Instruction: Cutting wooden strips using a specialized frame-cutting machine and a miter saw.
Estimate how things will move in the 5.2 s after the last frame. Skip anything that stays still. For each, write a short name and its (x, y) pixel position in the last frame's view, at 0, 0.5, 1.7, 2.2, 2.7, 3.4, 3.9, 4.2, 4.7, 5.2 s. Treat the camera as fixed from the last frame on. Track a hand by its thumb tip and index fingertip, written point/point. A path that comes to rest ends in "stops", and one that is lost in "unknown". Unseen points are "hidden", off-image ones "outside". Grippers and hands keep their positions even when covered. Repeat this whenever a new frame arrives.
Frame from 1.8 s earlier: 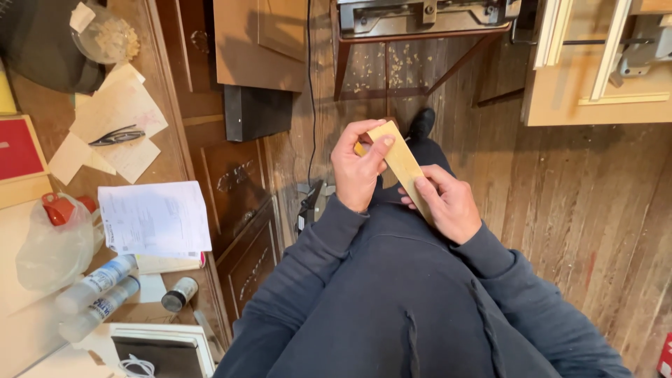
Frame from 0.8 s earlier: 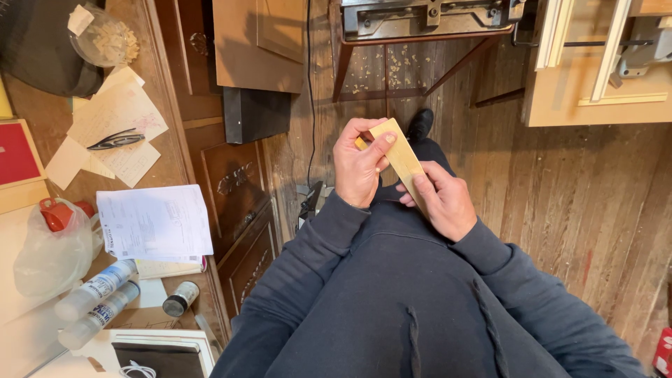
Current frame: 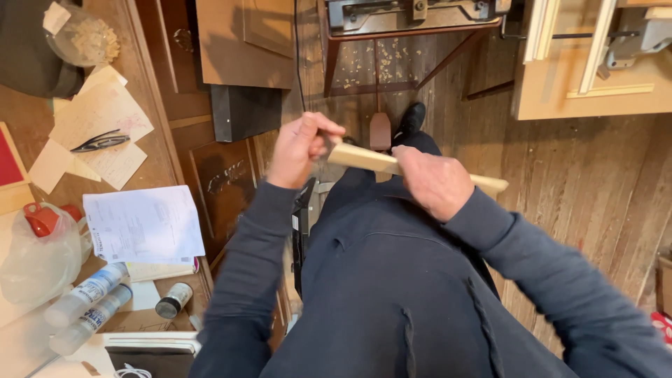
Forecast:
pale wooden frame strip: (415, 168) (471, 135) outside outside (327, 0) (321, 3) outside outside outside (326, 2)
small wooden offcut block: (329, 142) hidden hidden hidden hidden hidden hidden outside outside outside
left hand: (325, 129)/(340, 138) (392, 167)/(399, 154) (264, 2)/outside (206, 24)/outside (256, 22)/(257, 36) (241, 29)/(236, 28) outside outside outside outside
right hand: (406, 176)/(400, 152) (424, 149)/(416, 131) (319, 17)/outside (328, 32)/outside (347, 44)/(342, 1) (335, 44)/(343, 2) (327, 27)/outside (335, 13)/outside outside (363, 23)/(372, 22)

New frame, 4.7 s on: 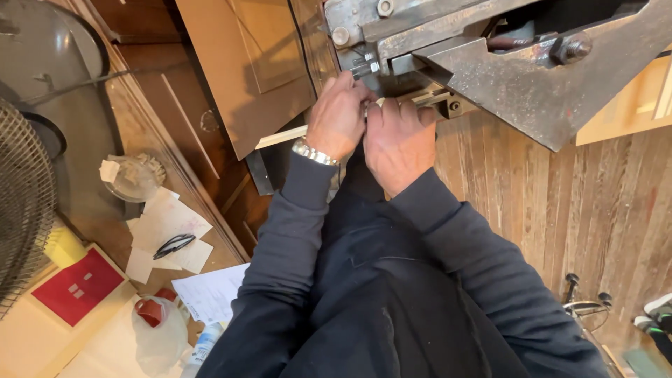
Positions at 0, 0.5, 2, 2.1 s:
small wooden offcut block: (376, 102) (393, 101) hidden hidden
left hand: (364, 104)/(371, 98) (363, 114)/(371, 100) (358, 123)/(357, 119) (363, 126)/(361, 120)
right hand: (371, 125)/(374, 112) (400, 162)/(410, 162) (432, 183)/(435, 171) (431, 189)/(436, 177)

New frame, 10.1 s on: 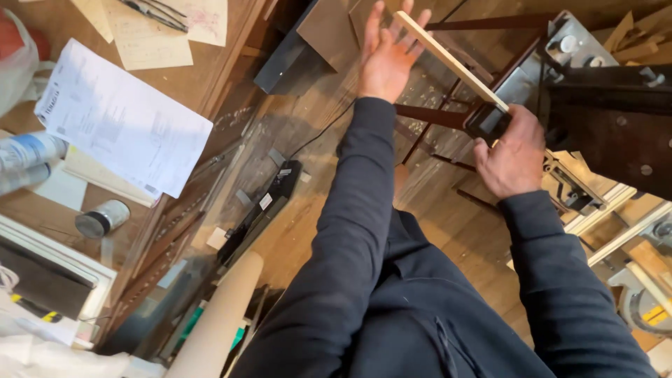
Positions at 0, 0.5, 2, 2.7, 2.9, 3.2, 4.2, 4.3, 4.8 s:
pale wooden frame strip: (483, 90) (483, 92) (489, 93) (489, 79) (505, 83) (518, 81) (503, 88) stops
left hand: (380, 34)/(379, 3) (401, 26)/(401, 11) (406, 27)/(405, 15) (516, 103)/(512, 102) (516, 102)/(520, 99) (518, 103)/(523, 106) (513, 104)/(525, 108) stops
right hand: (482, 140)/(509, 107) (479, 146)/(508, 109) (481, 149)/(516, 108) (502, 140)/(545, 102) (510, 136)/(554, 98) (527, 139)/(569, 104) (496, 133)/(517, 130) stops

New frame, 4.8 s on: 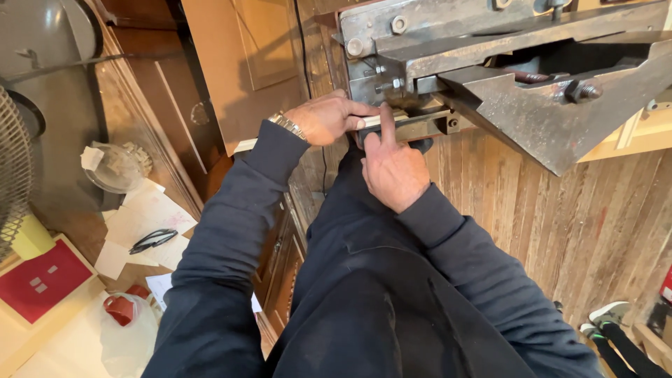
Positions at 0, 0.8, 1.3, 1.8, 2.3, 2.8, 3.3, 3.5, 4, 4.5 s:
pale wooden frame strip: (341, 127) (352, 124) (358, 122) (367, 119) (335, 130) (353, 123) (365, 119) (363, 120) (351, 124) (379, 111)
left hand: (361, 125)/(379, 111) (303, 134)/(324, 118) (312, 130)/(333, 118) (331, 127)/(348, 113) (290, 148)/(281, 111) (285, 145)/(275, 131) (296, 128)/(285, 120) (294, 127)/(285, 121) (299, 115)/(307, 96) (355, 124)/(372, 109)
right hand: (364, 163)/(375, 148) (372, 164)/(379, 150) (387, 161)/(396, 147) (398, 156)/(406, 145) (394, 164)/(404, 147) (410, 173)/(422, 154) (422, 160)/(436, 140) (418, 167)/(432, 148) (408, 170)/(417, 139) (410, 152)/(416, 125)

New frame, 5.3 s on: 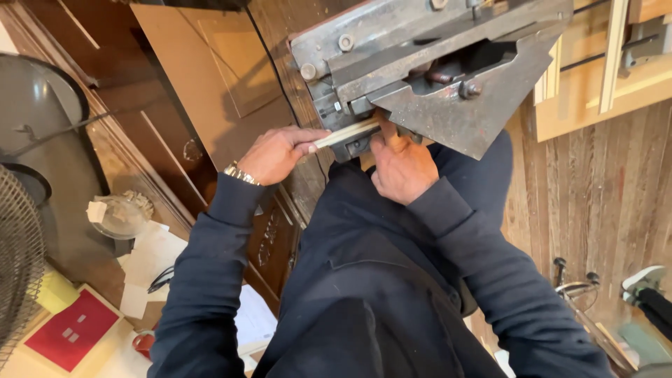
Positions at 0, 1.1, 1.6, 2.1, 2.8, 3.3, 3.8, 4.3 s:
pale wooden frame strip: (341, 135) (344, 130) (342, 129) (343, 129) (341, 128) (271, 166) (203, 220) (349, 250)
left hand: (312, 147)/(327, 133) (315, 143)/(329, 128) (315, 142)/(329, 127) (316, 144)/(329, 128) (313, 141)/(328, 125) (239, 188)/(255, 168) (198, 233)/(189, 216) (339, 273)/(330, 253)
right hand: (377, 167)/(378, 144) (384, 167)/(381, 139) (383, 166)/(383, 140) (382, 165)/(385, 144) (381, 164)/(381, 143) (349, 173)/(344, 150) (351, 146)/(343, 139) (391, 226)/(380, 206)

